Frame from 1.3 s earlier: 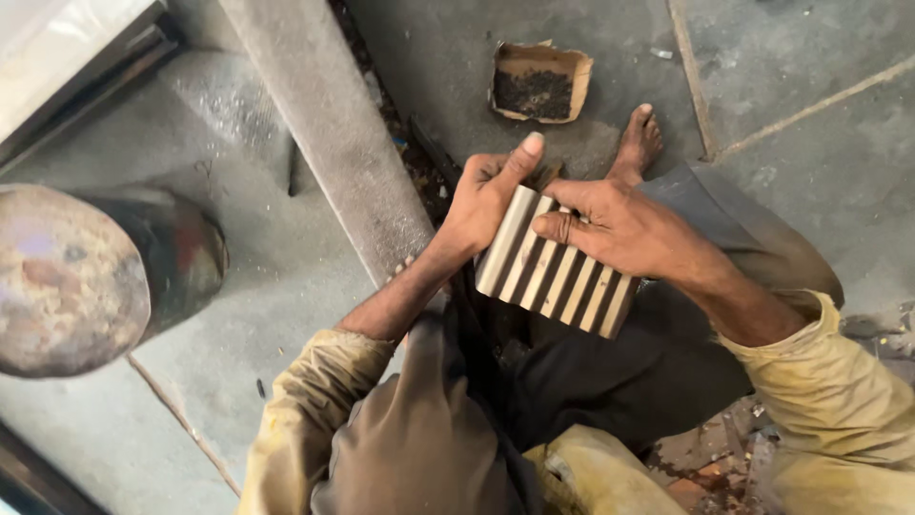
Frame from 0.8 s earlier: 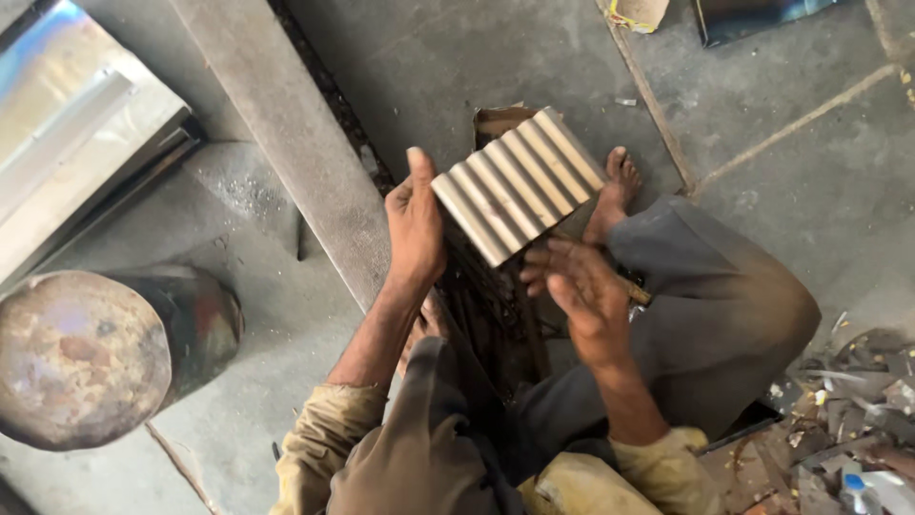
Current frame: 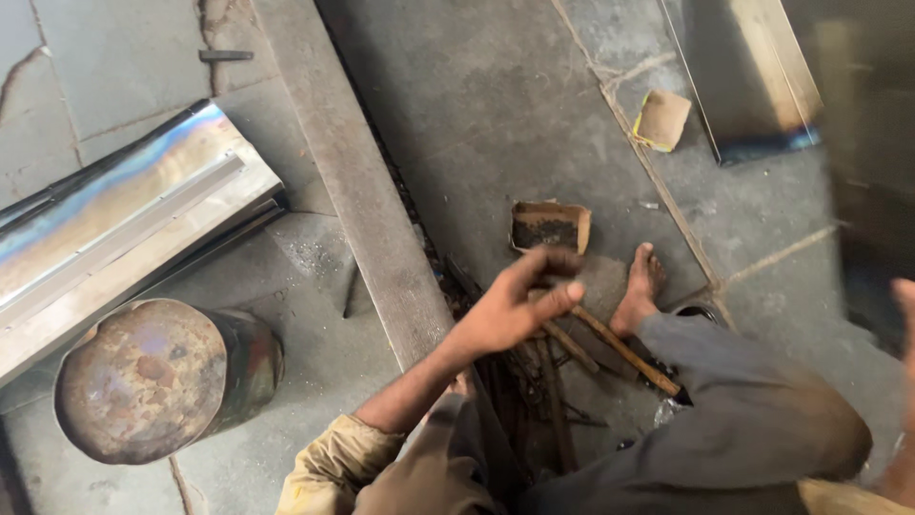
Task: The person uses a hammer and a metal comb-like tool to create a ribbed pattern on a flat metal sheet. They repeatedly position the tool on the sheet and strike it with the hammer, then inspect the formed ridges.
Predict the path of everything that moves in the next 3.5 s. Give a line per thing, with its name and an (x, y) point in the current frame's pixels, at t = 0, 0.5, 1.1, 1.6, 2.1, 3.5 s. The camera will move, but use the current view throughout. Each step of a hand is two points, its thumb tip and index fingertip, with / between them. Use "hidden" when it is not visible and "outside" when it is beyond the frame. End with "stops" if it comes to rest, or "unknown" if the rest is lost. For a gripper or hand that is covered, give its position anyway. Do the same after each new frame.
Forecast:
metal sheet piece with ribbed pattern: (758, 470) outside outside hidden hidden hidden
small hammer with wooden handle: (618, 343) (618, 343) (618, 343) (618, 343) (609, 327) (405, 276)
left hand: (580, 296)/(579, 265) (579, 387)/(580, 374) (550, 374)/(549, 361) (544, 358)/(540, 343) (362, 310)/(354, 304) (410, 329)/(404, 325)

